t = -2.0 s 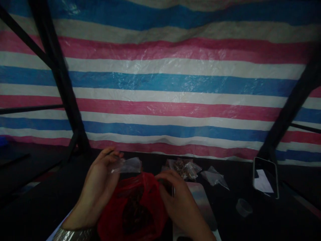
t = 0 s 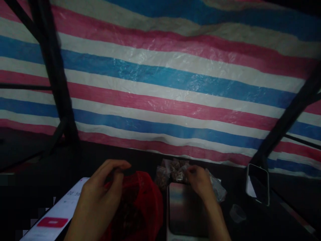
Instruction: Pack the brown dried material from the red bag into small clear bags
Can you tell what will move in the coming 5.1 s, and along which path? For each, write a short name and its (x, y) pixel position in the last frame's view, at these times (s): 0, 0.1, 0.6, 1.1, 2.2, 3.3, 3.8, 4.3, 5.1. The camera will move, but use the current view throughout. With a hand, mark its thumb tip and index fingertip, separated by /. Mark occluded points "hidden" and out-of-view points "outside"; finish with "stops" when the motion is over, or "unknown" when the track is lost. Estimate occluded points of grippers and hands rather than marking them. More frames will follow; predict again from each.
small clear plastic bag: (185, 173) (183, 173) (129, 165) (118, 181) (120, 189) (127, 195) (211, 190) (214, 206) (214, 206)
small clear plastic bag: (162, 176) (162, 176) (162, 176) (162, 176) (162, 176) (162, 176) (162, 176) (162, 173) (129, 197)
left hand: (125, 173)/(131, 169) (129, 175)/(133, 172) (137, 180)/(137, 179) (124, 184)/(115, 200) (134, 191)/(134, 170) (137, 199)/(136, 169) (114, 188)/(110, 171) (111, 183)/(111, 171) (127, 189)/(131, 201)
right hand: (184, 168)/(186, 172) (182, 165)/(185, 169) (130, 184)/(130, 162) (129, 178)/(134, 162) (159, 193)/(143, 183) (140, 187)/(130, 186) (220, 179)/(220, 175) (163, 180)/(161, 177) (149, 185)/(138, 182)

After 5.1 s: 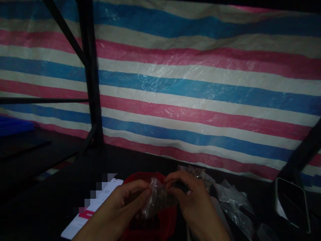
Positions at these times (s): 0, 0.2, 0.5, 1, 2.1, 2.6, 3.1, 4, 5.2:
small clear plastic bag: (157, 197) (155, 190) (146, 189) (143, 182) (152, 178) (154, 183) (156, 183) (158, 185) (154, 190)
left hand: (156, 189)/(158, 201) (155, 186)/(154, 196) (154, 187)/(145, 197) (138, 168)/(143, 179) (157, 179)/(154, 165) (163, 190)/(156, 165) (160, 190)/(156, 168) (157, 194)/(159, 169) (150, 199)/(155, 176)
right hand: (172, 189)/(163, 184) (169, 180)/(163, 175) (145, 192)/(142, 192) (150, 190)/(144, 193) (177, 205)/(159, 187) (167, 197)/(160, 188) unknown

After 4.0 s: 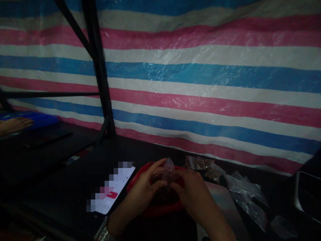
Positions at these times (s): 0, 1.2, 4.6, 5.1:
small clear plastic bag: (215, 172) (215, 172) (179, 179) (164, 162)
left hand: (166, 180)/(167, 157) (160, 184)/(164, 164) unknown
right hand: (174, 183)/(168, 175) (170, 171)/(169, 176) (189, 176)/(181, 175) (169, 170)/(169, 170)

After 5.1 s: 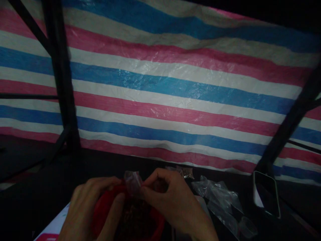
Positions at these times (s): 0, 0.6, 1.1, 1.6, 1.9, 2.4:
small clear plastic bag: (133, 183) (134, 184) (128, 191) (117, 188) (125, 197) (139, 191)
right hand: (139, 192)/(139, 192) (125, 209)/(134, 205) (135, 187)/(133, 190) (150, 194)/(143, 196) (155, 189)/(149, 191) (137, 199)/(135, 184)

